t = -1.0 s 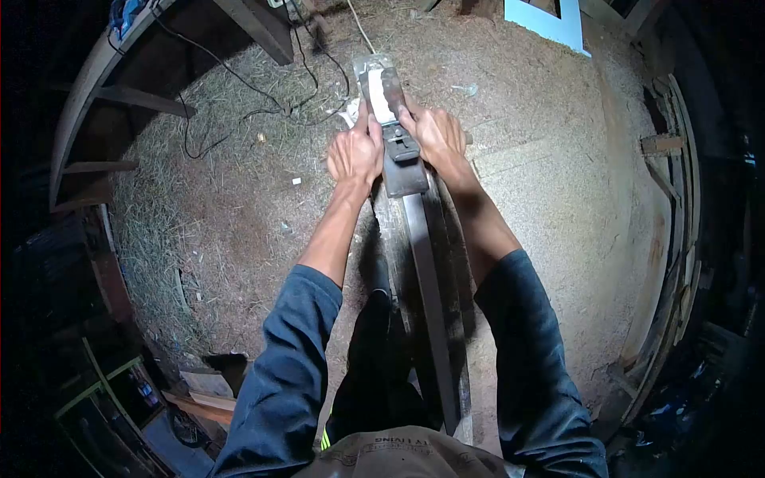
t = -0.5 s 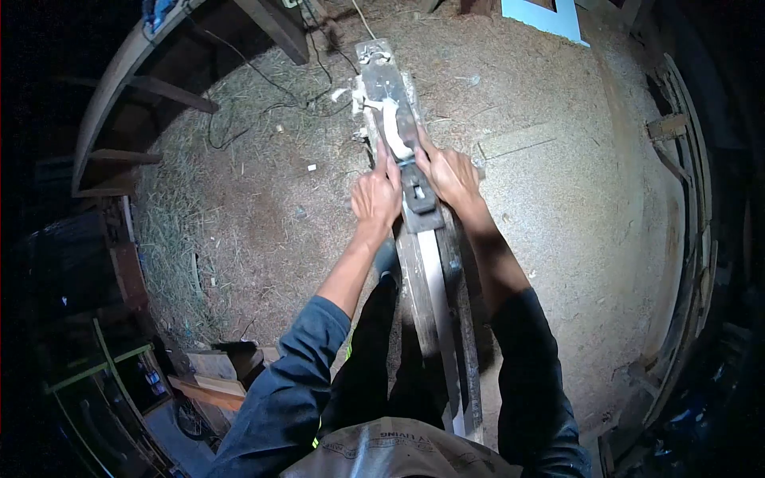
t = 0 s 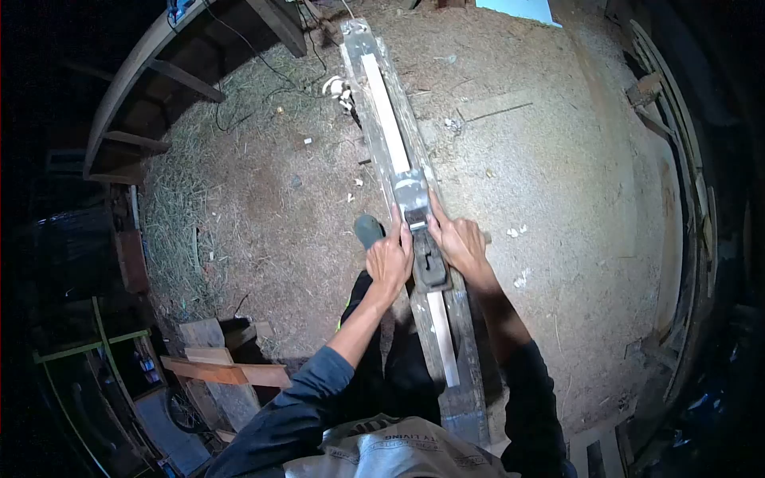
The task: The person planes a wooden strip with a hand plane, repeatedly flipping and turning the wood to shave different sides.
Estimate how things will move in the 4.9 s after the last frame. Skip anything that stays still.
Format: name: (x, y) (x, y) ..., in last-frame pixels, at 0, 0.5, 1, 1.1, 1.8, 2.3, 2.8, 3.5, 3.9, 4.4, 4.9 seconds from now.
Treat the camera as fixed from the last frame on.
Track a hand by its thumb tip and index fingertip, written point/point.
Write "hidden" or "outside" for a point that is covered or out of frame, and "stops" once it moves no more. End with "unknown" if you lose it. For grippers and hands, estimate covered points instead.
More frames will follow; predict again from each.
wooden hand plane with cross handle: (422, 232) (432, 263) (417, 205) (410, 183) (408, 178) (376, 68) (377, 70) (378, 57) (379, 55) (385, 86) (392, 126)
left hand: (406, 227)/(393, 205) (420, 262)/(406, 239) (404, 201)/(390, 179) (396, 176)/(382, 156) (395, 180)/(381, 159) (361, 59)/(352, 47) (362, 63)/(353, 54) (362, 47)/(351, 38) (365, 45)/(359, 39) (370, 79)/(361, 66) (375, 63)/(367, 46)
right hand: (429, 220)/(433, 190) (443, 252)/(443, 225) (425, 193)/(430, 167) (417, 169)/(423, 144) (417, 172)/(418, 142) (378, 47)/(384, 38) (378, 56)/(383, 46) (378, 34)/(390, 38) (381, 35)/(390, 40) (389, 74)/(400, 63) (398, 118)/(409, 103)

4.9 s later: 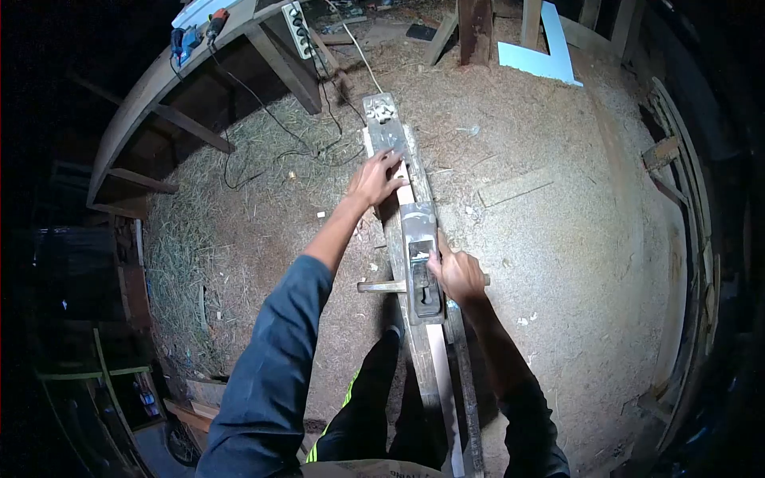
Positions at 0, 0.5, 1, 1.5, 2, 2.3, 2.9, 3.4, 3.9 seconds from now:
wooden hand plane with cross handle: (422, 263) (416, 259) (434, 321) (458, 424) (458, 456) (459, 473) (456, 447) (453, 430) (441, 387)
left hand: (405, 176)/(397, 149) (377, 156)/(374, 165) (421, 316)/(404, 286) (448, 423)/(434, 404) (449, 454)/(435, 440) (451, 472)/(438, 460) (447, 446)/(433, 430) (442, 424)/(428, 407) (433, 390)/(420, 364)
right hand: (430, 256)/(441, 233) (426, 251)/(438, 228) (438, 312)/(449, 283) (463, 419)/(469, 397) (465, 452)/(469, 436) (465, 469)/(470, 456) (462, 441)/(467, 426) (459, 421)/(462, 402) (450, 379)/(455, 360)

